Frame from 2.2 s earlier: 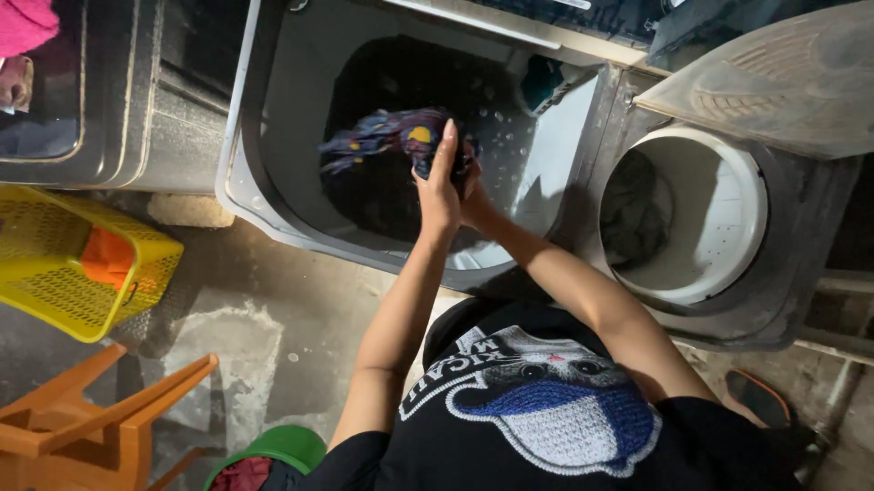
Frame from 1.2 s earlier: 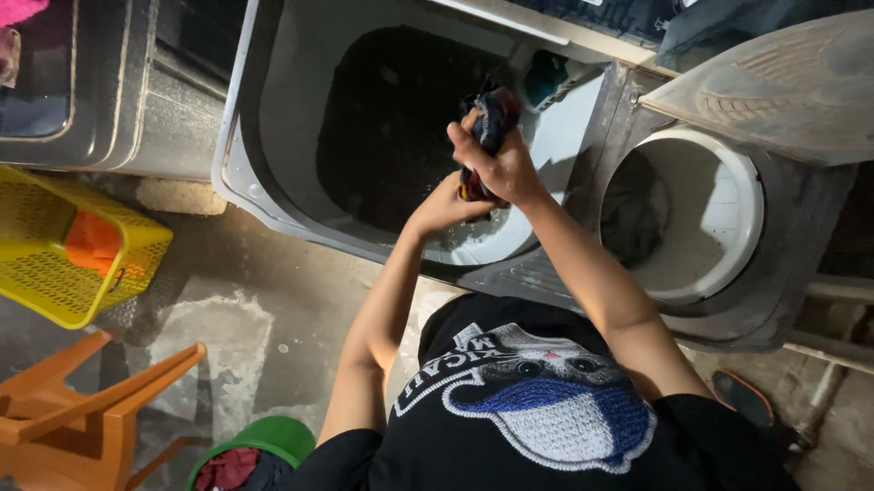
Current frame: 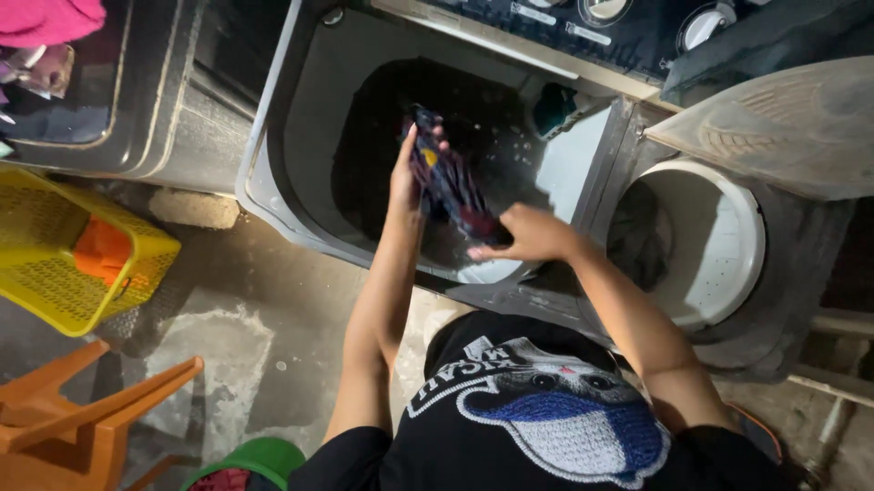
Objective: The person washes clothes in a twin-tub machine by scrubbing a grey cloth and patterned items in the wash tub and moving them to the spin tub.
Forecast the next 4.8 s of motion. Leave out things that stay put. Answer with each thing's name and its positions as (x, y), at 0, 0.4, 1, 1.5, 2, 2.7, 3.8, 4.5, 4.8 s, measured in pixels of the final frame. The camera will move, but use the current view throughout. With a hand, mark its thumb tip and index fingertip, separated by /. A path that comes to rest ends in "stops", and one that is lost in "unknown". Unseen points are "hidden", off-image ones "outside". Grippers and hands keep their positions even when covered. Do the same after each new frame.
dark multicoloured patterned garment: (448, 184) (476, 118) (529, 144) (524, 191) (532, 134) (429, 169) (495, 129) (455, 132) (457, 156)
left hand: (409, 124)/(438, 125) (499, 239)/(512, 219) (522, 227)/(520, 201) (525, 221)/(520, 222) (503, 213)/(506, 191) (442, 139)/(443, 168) (502, 204)/(488, 202) (459, 142)/(478, 158) (427, 147)/(454, 161)
right hand: (484, 265)/(518, 246) (578, 127)/(486, 134) (497, 157)/(496, 110) (561, 124)/(551, 165) (555, 102)/(554, 101) (445, 215)/(448, 207) (475, 134)/(481, 143) (447, 219)/(454, 189) (444, 214)/(447, 198)

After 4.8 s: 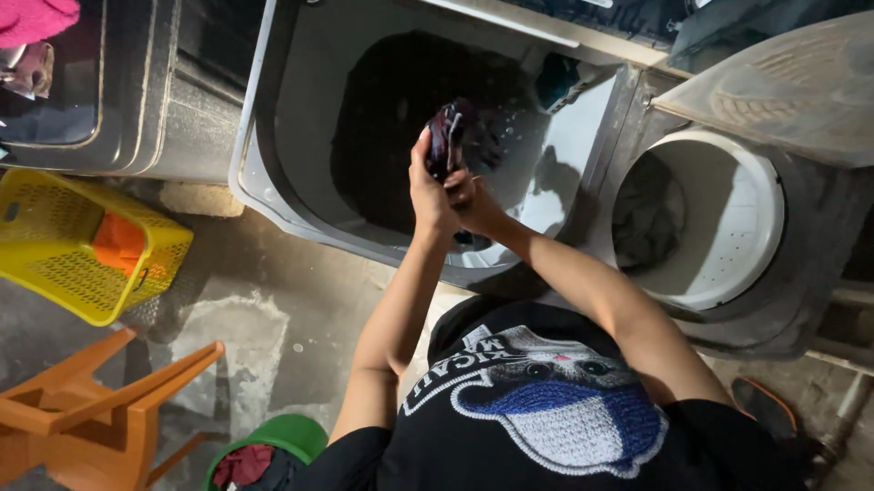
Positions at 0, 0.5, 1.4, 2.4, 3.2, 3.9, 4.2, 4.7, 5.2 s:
dark multicoloured patterned garment: (453, 140) (421, 109) (411, 123) (492, 204) (469, 190) (407, 128) (418, 165) (405, 142) (454, 99)
left hand: (419, 134)/(449, 148) (399, 118)/(443, 128) (389, 129)/(440, 91) (514, 221)/(521, 193) (487, 203)/(492, 183) (438, 120)/(436, 122) (456, 147)/(463, 147) (438, 133)/(434, 166) (501, 218)/(503, 182)
right hand: (444, 201)/(447, 184) (438, 199)/(430, 166) (459, 206)/(460, 127) (473, 232)/(447, 153) (461, 170)/(435, 94) (446, 177)/(456, 88) (444, 168)/(463, 130) (445, 192)/(445, 185) (454, 130)/(460, 131)

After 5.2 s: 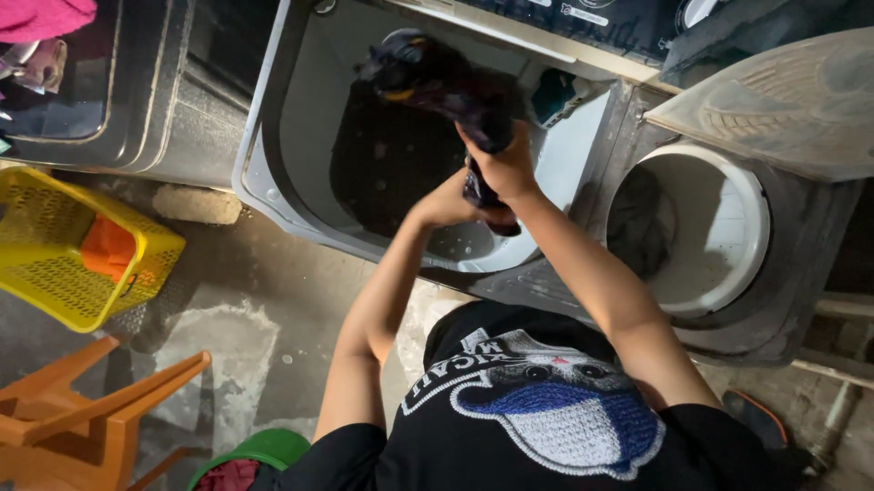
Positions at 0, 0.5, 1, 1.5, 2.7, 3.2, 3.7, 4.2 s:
dark multicoloured patterned garment: (457, 102) (421, 129) (583, 125) (612, 222) (761, 181) (662, 205) (772, 191) (815, 194)
left hand: (502, 219)/(504, 185) (482, 181)/(477, 178) (554, 208)/(550, 178) (711, 179)/(700, 176) (787, 145)/(836, 82) (733, 123)/(821, 65) (815, 104)/outside (848, 151)/outside
right hand: (458, 131)/(463, 132) (437, 136)/(443, 116) (601, 150)/(615, 138) (681, 285)/(712, 244) outside (795, 311)/(801, 298) outside outside

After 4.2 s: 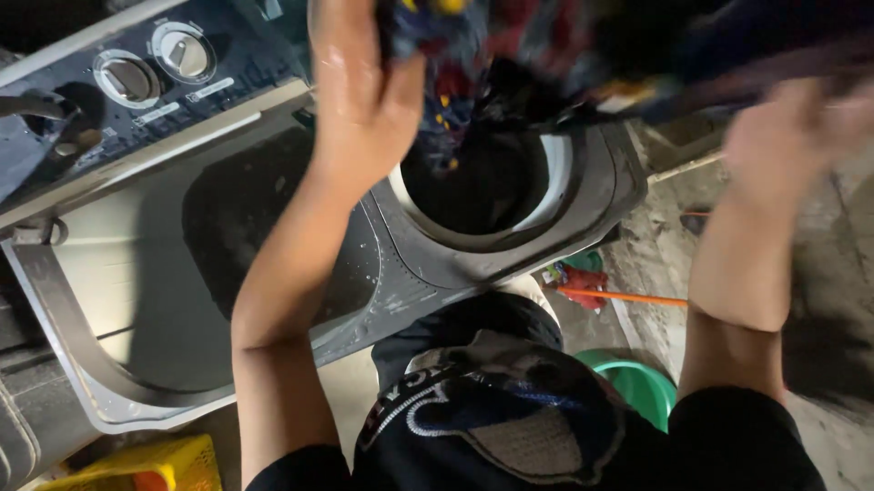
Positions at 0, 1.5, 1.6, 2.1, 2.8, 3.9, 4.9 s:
dark multicoloured patterned garment: (546, 57) (475, 154) stops
navy blue cloth: hidden hidden hidden hidden (339, 202) (288, 188) (250, 223)
left hand: (407, 66)/(397, 6) (233, 248)/(227, 243) (217, 237)/(213, 233) (301, 243)/(275, 236) (309, 247)/(290, 241) (316, 221)/(299, 192) (218, 247)/(161, 234)
right hand: (782, 57)/(802, 31) (303, 236)/(301, 230) (289, 217)/(286, 212) (325, 196)/(315, 169) (342, 207)/(339, 193) (239, 184)/(245, 162) (283, 131)/(260, 126)

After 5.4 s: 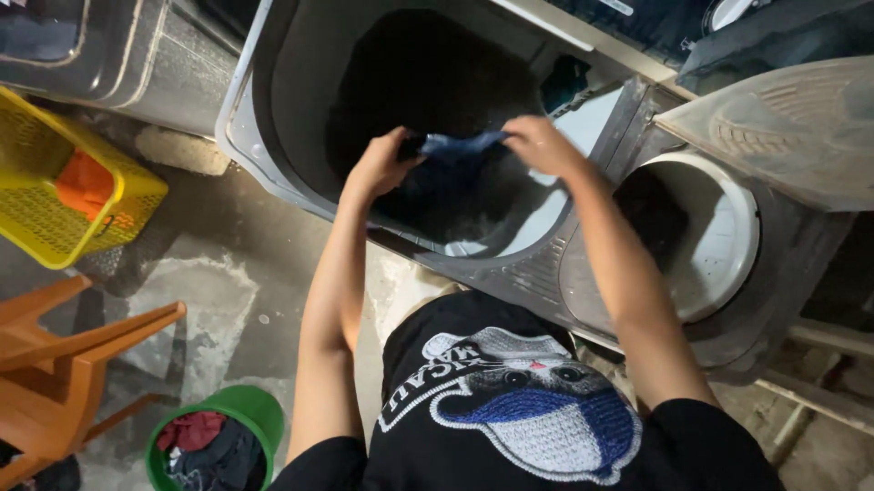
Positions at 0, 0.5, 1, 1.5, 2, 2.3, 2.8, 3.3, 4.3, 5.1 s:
navy blue cloth: (455, 164) (490, 170) (476, 166) (462, 159) (490, 186) (483, 182) (459, 169) (414, 183) (467, 157) (448, 127)
left hand: (420, 159)/(414, 141) (496, 209)/(502, 154) (502, 187)/(507, 163) (493, 172)/(490, 166) (514, 211)/(519, 212) (512, 203)/(504, 207) (492, 167)/(480, 165) (431, 151)/(458, 165) (492, 160)/(496, 149) (495, 185)/(478, 180)
right hand: (504, 143)/(499, 137) (463, 202)/(488, 131) (446, 165)/(463, 143) (452, 110)/(464, 127) (513, 126)/(473, 85) (466, 146)/(451, 119) (472, 96)/(471, 96) (459, 199)/(478, 135) (477, 168)/(481, 149) (454, 135)/(476, 111)

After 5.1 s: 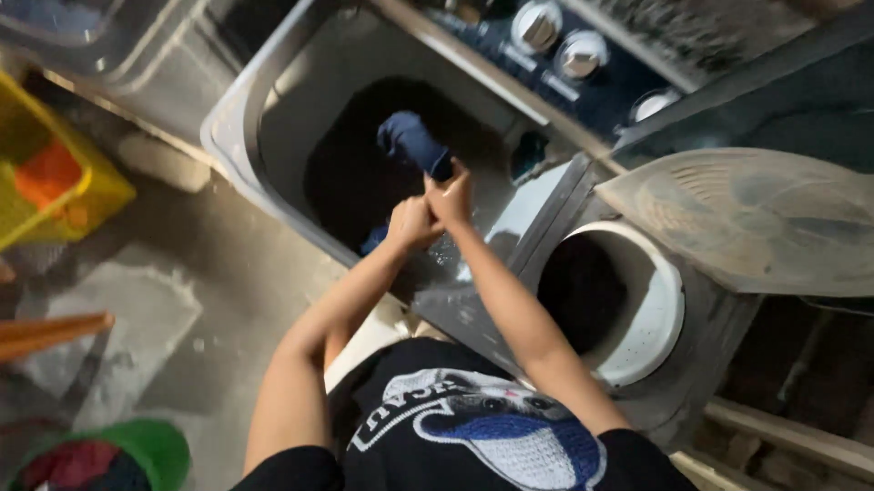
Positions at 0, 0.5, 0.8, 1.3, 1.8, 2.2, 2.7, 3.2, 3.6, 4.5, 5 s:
navy blue cloth: (421, 161) (368, 155) (376, 158) (389, 182) (426, 144) (439, 160) (398, 178) (380, 165) (386, 169) (410, 189) (417, 163)
left hand: (450, 220)/(436, 214) (409, 165)/(391, 151) (394, 169)/(401, 165) (400, 159)/(415, 162) (431, 242)/(435, 222) (428, 227)/(429, 212) (416, 178)/(420, 191) (391, 152)/(382, 176) (403, 160)/(388, 182) (413, 241)/(411, 227) (335, 161)/(414, 173)
right hand: (424, 169)/(448, 155) (395, 213)/(414, 139) (390, 203)/(407, 161) (389, 211)/(406, 183) (403, 155)/(418, 161) (420, 158)/(437, 156) (388, 233)/(424, 182) (384, 213)/(391, 206) (378, 221)/(387, 201) (455, 179)/(399, 172) (404, 221)/(420, 173)

